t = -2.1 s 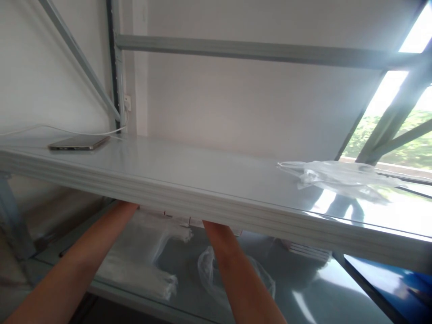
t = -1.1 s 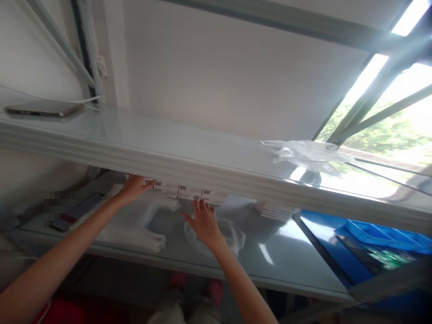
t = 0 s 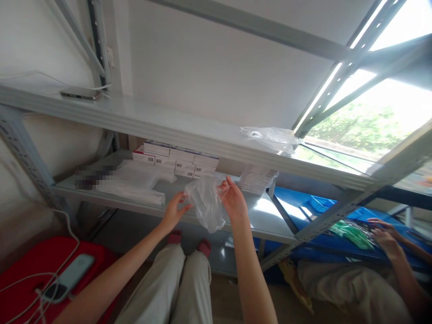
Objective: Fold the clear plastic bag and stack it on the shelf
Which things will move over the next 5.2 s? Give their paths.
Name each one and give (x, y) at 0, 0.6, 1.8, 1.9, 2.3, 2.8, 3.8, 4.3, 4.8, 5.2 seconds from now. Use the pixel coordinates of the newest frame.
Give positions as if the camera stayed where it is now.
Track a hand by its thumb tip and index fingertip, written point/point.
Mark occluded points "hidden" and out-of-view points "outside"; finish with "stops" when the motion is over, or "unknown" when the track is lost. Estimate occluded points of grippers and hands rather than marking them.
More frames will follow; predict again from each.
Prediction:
clear plastic bag: (208, 202) (212, 215) (217, 226) (217, 226) (217, 230) (204, 202) (206, 189) (207, 186) (207, 202) (207, 205)
left hand: (191, 204)/(189, 196) (188, 209)/(188, 203) (201, 222)/(201, 206) (202, 224)/(202, 207) (204, 218)/(201, 218) (183, 181)/(181, 182) (192, 187)/(191, 199) (199, 184)/(195, 192) (188, 205)/(181, 210) (188, 213)/(181, 218)
right hand: (228, 181)/(230, 179) (227, 187)/(229, 186) (229, 197)/(232, 193) (229, 197)/(232, 193) (228, 197)/(232, 193) (242, 192)/(239, 193) (211, 202)/(213, 197) (211, 195)/(209, 197) (238, 214)/(236, 211) (241, 226)/(238, 219)

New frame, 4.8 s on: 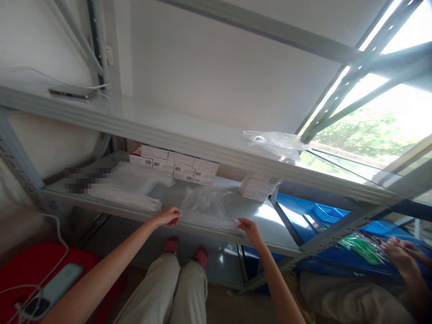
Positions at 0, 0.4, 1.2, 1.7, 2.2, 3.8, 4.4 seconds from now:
clear plastic bag: (206, 210) (206, 213) (202, 213) (198, 218) (197, 219) (198, 223) (199, 226)
left hand: (185, 213)/(177, 218) (185, 222)/(177, 226) (186, 203)/(186, 203) (187, 198)/(187, 199) (185, 201)/(187, 201) (179, 194)/(181, 196) (188, 195)/(188, 196)
right hand: (238, 223)/(237, 220) (241, 237)/(238, 229) (194, 190)/(192, 192) (194, 195)/(192, 194) (193, 194)/(193, 195) (205, 191)/(203, 189) (212, 203)/(212, 205)

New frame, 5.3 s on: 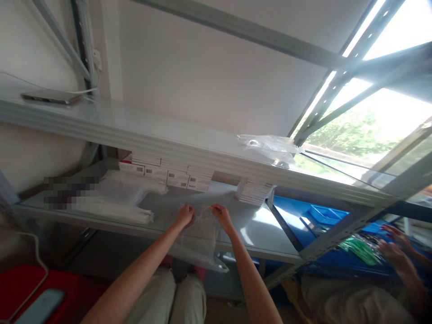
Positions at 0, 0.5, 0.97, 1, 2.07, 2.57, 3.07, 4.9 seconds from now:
clear plastic bag: (198, 239) (200, 237) (200, 240) (200, 240) (194, 233) (204, 217) (205, 220) (194, 221)
left hand: (193, 210)/(194, 210) (194, 205)/(194, 205) (201, 212)/(198, 204) (200, 211)/(198, 204) (189, 205)/(191, 205) (194, 194)/(198, 190) (200, 214)/(201, 204) (178, 209)/(180, 206)
right hand: (211, 208)/(209, 210) (213, 209)/(211, 212) (213, 210)/(211, 214) (214, 210)/(212, 214) (219, 217)/(218, 218) (223, 199)/(224, 202) (226, 196)/(226, 198) (188, 189)/(186, 190)

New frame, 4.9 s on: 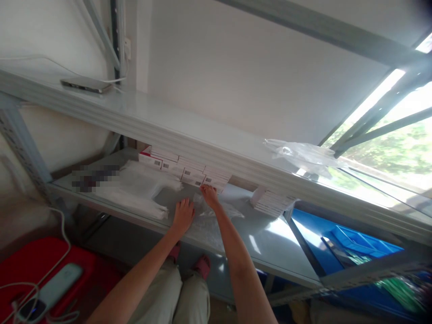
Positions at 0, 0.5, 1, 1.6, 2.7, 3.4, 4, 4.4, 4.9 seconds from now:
clear plastic bag: (206, 223) (212, 224) (214, 225) (213, 226) (210, 225) (207, 223) (216, 222) (216, 226) (215, 226)
left hand: (192, 209)/(193, 205) (205, 221)/(208, 207) (203, 221)/(206, 211) (203, 220)/(206, 211) (201, 217)/(205, 212) (199, 214)/(204, 209) (206, 200)/(208, 198) (207, 205)/(207, 203) (204, 200)/(202, 201)
right hand: (203, 188)/(200, 189) (209, 205)/(204, 196) (210, 199)/(208, 199) (208, 198)/(206, 198) (204, 198)/(203, 199) (204, 194)/(204, 195) (237, 213)/(235, 210) stops

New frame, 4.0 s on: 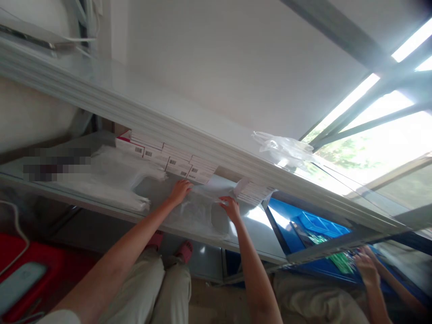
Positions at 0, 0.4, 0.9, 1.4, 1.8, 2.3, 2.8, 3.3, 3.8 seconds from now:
clear plastic bag: (201, 212) (201, 215) (199, 215) (197, 215) (196, 216) (198, 214) (198, 215) (193, 215) (203, 231)
left hand: (192, 190)/(194, 188) (193, 195)/(193, 193) (189, 190)/(188, 192) (189, 190)/(188, 190) (187, 190)/(188, 191) (187, 190)/(188, 190) (191, 185)/(193, 180) (167, 230)/(183, 222) (178, 258)/(187, 225)
right hand: (222, 203)/(220, 200) (223, 201)/(220, 201) (223, 203)/(221, 201) (213, 202)/(212, 198) (214, 201)/(213, 205) (219, 203)/(218, 204) (225, 204)/(221, 199) (210, 246)/(203, 228) (234, 232)/(223, 227)

